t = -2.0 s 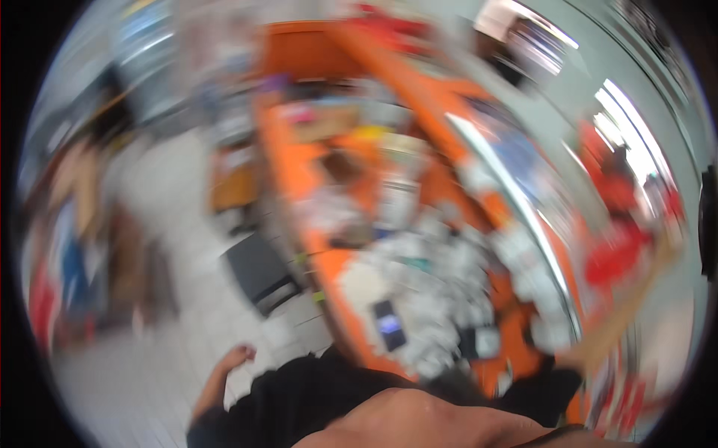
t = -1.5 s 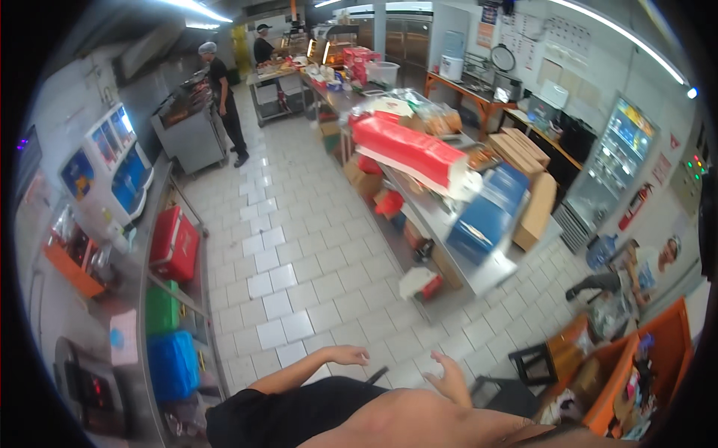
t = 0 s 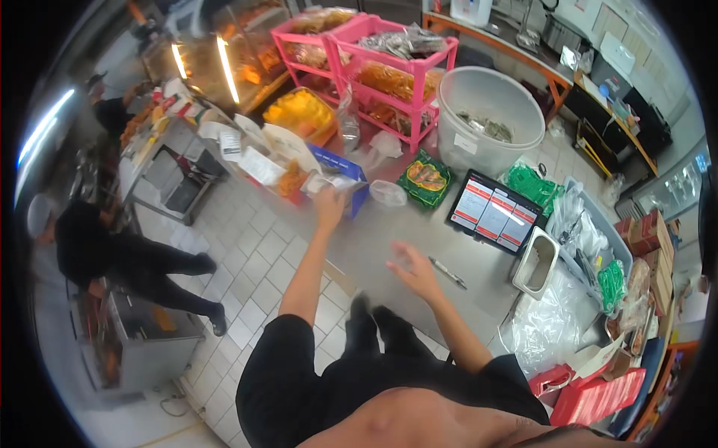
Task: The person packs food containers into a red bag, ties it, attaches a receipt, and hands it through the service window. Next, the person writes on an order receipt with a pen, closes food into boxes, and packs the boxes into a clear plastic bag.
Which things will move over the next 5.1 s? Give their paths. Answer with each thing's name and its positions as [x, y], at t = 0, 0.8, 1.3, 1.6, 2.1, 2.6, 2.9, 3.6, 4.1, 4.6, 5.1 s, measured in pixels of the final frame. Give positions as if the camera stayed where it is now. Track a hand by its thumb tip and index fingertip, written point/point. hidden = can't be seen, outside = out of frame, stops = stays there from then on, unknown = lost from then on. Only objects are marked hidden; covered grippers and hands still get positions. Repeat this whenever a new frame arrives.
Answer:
white printed order receipt: [331, 183] [397, 244] [409, 237] [406, 239] [405, 240] [408, 239] [418, 231] [426, 233] stops
white and black pen: [448, 272] [448, 272] [437, 265] [408, 265] [410, 271] [429, 272] [430, 237] [438, 225] stops
blue printed food box: [339, 181] [339, 181] [339, 181] [339, 181] [339, 181] [339, 181] [339, 181] [372, 228] [375, 219] [385, 207] [373, 211]
left hand: [349, 197]/[338, 190] [388, 269]/[397, 245] [390, 271]/[411, 240] [392, 269]/[410, 240] [391, 271]/[410, 240] [392, 272]/[414, 236] [406, 258]/[413, 231] [336, 212]/[336, 206] [347, 221]/[347, 197] [384, 190]/[363, 158] [375, 197]/[362, 161]
right hand: [391, 269]/[397, 248] [448, 280]/[458, 269] [431, 282]/[428, 268] [400, 267]/[402, 260] [407, 274]/[407, 266] [422, 278]/[428, 270] [437, 252]/[435, 236] [388, 250]/[399, 247] [400, 247]/[418, 240] [405, 206]/[439, 193] [390, 213]/[437, 208]

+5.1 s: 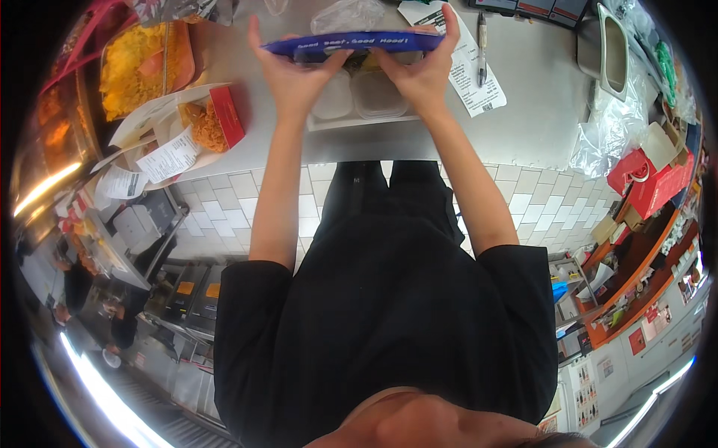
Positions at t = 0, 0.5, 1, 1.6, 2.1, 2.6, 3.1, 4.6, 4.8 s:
blue printed food box: [357, 76] [359, 65] [359, 84] [363, 95] [363, 97] [352, 90] [362, 90] [405, 124] [410, 131]
left hand: [335, 48]/[261, 20] [320, 48]/[259, 27] [266, 64]/[280, 36] [320, 100]/[327, 85] [317, 82]/[301, 46] [264, 71]/[277, 47] [339, 109]/[354, 99] [339, 137]/[332, 118] [374, 111]/[354, 84]
right hand: [380, 53]/[451, 4] [436, 27]/[429, 10] [451, 38]/[429, 19] [420, 42]/[413, 18] [418, 56]/[412, 36] [423, 47]/[416, 20] [434, 22]/[416, 2] [428, 157]/[444, 141] [430, 162]/[437, 152]

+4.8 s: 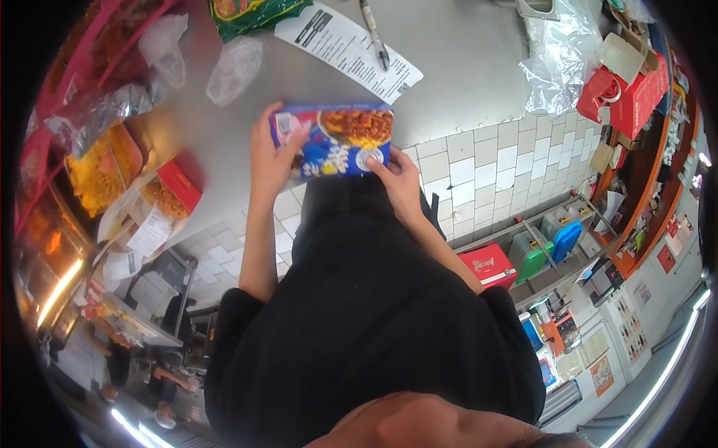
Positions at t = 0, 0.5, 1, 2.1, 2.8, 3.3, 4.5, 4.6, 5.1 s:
blue printed food box: [333, 140] [508, 181] [588, 152] [569, 187] [521, 79] [522, 34] stops
clear plastic bag: hidden hidden hidden hidden hidden [582, 54] [676, 171] [672, 160] [635, 137]
left hand: [298, 133]/[273, 113] [474, 154]/[474, 140] [566, 131]/[565, 125] [554, 192]/[558, 175] [460, 95]/[478, 71] [556, 120]/[557, 99] outside [642, 46]/[645, 39] [635, 158]/[632, 149]
right hand: [371, 159]/[380, 144] [502, 200]/[519, 160] [599, 117]/[601, 110] [537, 175]/[526, 172] [483, 114]/[487, 96] [588, 91]/[578, 82] [694, 195]/[701, 189] [692, 186]/[698, 171] [646, 151]/[639, 125]

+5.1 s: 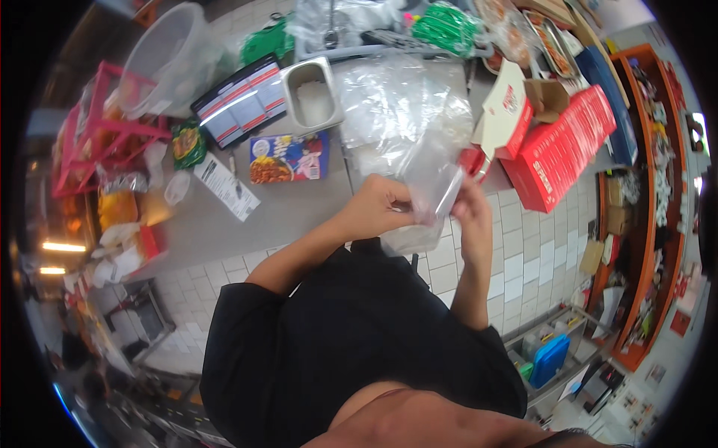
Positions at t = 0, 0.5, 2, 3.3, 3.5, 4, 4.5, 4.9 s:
blue printed food box: [288, 158] [288, 158] [267, 155] [275, 212] [276, 212] [278, 215] [270, 218] [266, 216]
clear plastic bag: [424, 196] [309, 211] [290, 232] [288, 210] [293, 206] [293, 207] [275, 212] [226, 226]
thin clear plastic glove: hidden hidden hidden [296, 21] [321, 22] [333, 7] [347, 55] [254, 213]
left hand: [428, 220]/[424, 213] [247, 180]/[245, 188] [272, 240]/[274, 218] [257, 244]/[256, 237] [260, 235]/[258, 228] [266, 250]/[260, 240] [244, 235]/[226, 220] [197, 270]/[185, 270]
right hand: [451, 204]/[450, 179] [411, 241]/[400, 230] [262, 201]/[227, 180] [308, 44]/[312, 40] [308, 43]/[319, 42] [345, 27]/[353, 22] [325, 108]/[318, 92] [261, 238]/[274, 227]

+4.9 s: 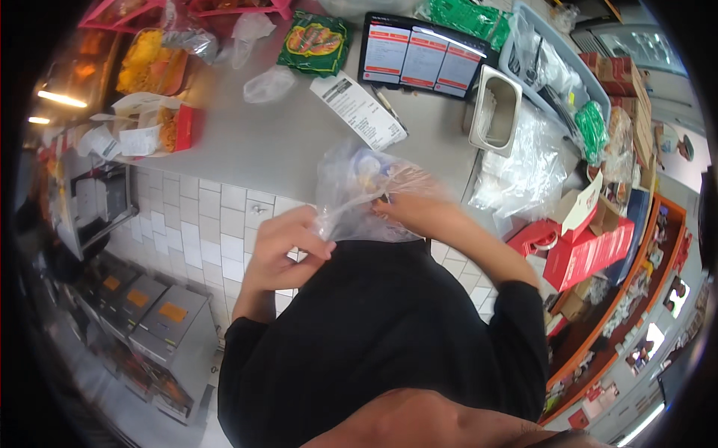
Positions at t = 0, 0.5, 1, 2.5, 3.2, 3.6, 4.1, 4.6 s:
blue printed food box: [381, 188] [384, 182] [404, 203] [408, 178] [414, 167] [408, 166] [404, 163] [398, 184]
clear plastic bag: [368, 196] [368, 211] [413, 222] [412, 172] [416, 182] [412, 181] [409, 180] [421, 171]
white zip tie: hidden hidden hidden hidden [498, 113] [511, 121] [412, 174] [408, 173]
left hand: [331, 248]/[327, 251] [356, 196]/[374, 176] [357, 195]/[379, 210] [407, 186]/[404, 174] [397, 186]/[402, 176] [394, 189]/[404, 176] [394, 186]/[406, 174] [407, 163]/[404, 161]
right hand: [384, 217]/[396, 209] [391, 200]/[392, 183] [441, 210]/[437, 212] [485, 108]/[482, 107] [498, 118]/[502, 118] [507, 128]/[507, 122] [422, 185]/[419, 174] [416, 183]/[413, 177]

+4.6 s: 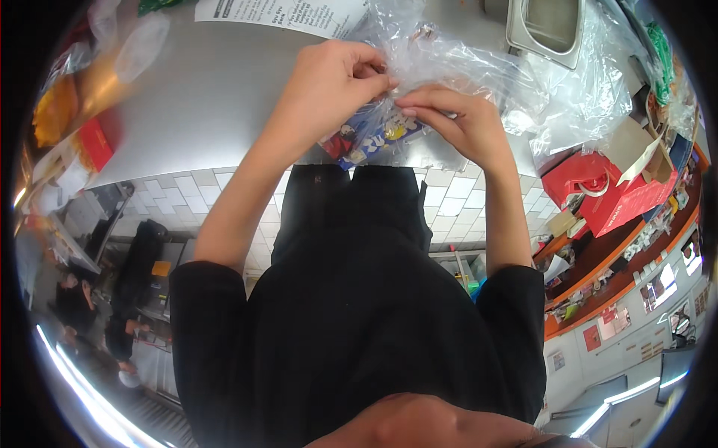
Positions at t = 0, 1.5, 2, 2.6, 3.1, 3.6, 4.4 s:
white printed order receipt: [286, 11] [275, 4] [434, 217] [492, 194] [350, 203] [334, 101] [618, 204]
blue printed food box: [376, 118] [332, 111] [343, 58] [343, 58] [343, 58] [374, 47] [644, 247]
clear plastic bag: [415, 95] [360, 91] [347, 45] [347, 45] [347, 45] [367, 33] [657, 250]
left hand: [389, 81]/[384, 74] [208, 16]/[210, 12] [450, 224]/[461, 209] [512, 203]/[520, 193] [348, 174]/[356, 173] [290, 52]/[266, 25] [515, 240]/[526, 225]
right hand: [409, 114]/[402, 102] [337, 101]/[387, 78] [563, 197]/[574, 197] [461, 221]/[458, 214] [408, 199]/[399, 196] [395, 69]/[422, 44] [631, 240]/[635, 229]

